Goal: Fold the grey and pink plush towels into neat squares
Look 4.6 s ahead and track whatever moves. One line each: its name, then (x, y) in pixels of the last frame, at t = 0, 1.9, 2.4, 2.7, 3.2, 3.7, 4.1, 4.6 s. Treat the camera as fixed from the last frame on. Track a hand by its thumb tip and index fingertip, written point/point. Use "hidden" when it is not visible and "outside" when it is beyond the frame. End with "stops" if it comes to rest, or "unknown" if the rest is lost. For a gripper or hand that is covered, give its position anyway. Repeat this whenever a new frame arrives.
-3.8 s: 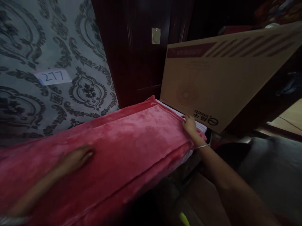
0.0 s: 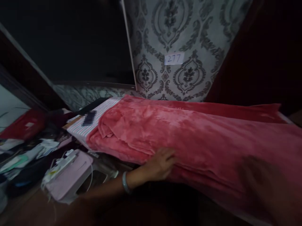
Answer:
pink plush towel: (208, 144) (179, 142) (178, 140) (162, 136) (132, 130) (122, 131) (128, 134) (129, 132)

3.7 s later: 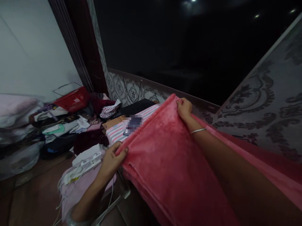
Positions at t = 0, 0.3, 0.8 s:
pink plush towel: (191, 179) (189, 178) (211, 196)
left hand: (129, 148)/(125, 151) (129, 148)/(125, 150) (129, 149)/(126, 144)
right hand: (177, 103)/(175, 105) (169, 117)/(169, 120) (174, 131)/(172, 122)

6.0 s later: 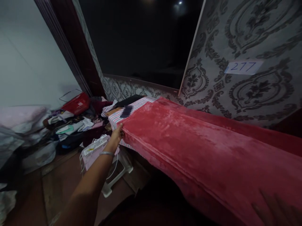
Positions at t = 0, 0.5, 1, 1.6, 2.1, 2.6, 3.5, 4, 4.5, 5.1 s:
pink plush towel: (212, 157) (236, 163) (288, 177) (274, 179) (262, 173) (260, 176) (254, 172) (267, 178) stops

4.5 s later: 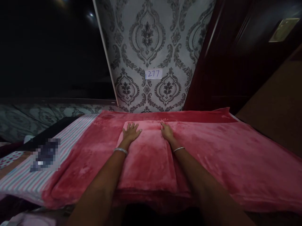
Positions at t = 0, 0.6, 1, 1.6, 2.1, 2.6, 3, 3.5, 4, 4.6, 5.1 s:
pink plush towel: (191, 152) (191, 152) (191, 152) (191, 152) (185, 160) (173, 154) (161, 150) (145, 156) (150, 158) (146, 155) (144, 153)
left hand: (141, 130)/(138, 125) (139, 128)/(137, 125) (142, 162)/(141, 148) (142, 165)/(141, 150) (114, 174)/(113, 163) (115, 182)/(111, 166) (112, 180)/(120, 166) (67, 170)/(67, 163) (121, 174)/(122, 159) (125, 137)/(127, 131) (135, 130)/(131, 125)
right hand: (161, 129)/(160, 122) (166, 149)/(167, 135) (167, 168)/(165, 148) (152, 171)/(152, 152) (145, 135)/(142, 128) (139, 129)/(137, 125) (142, 111)/(143, 110) (114, 125)/(115, 120) (135, 122)/(135, 118) (164, 129)/(161, 124) (221, 128)/(221, 128)

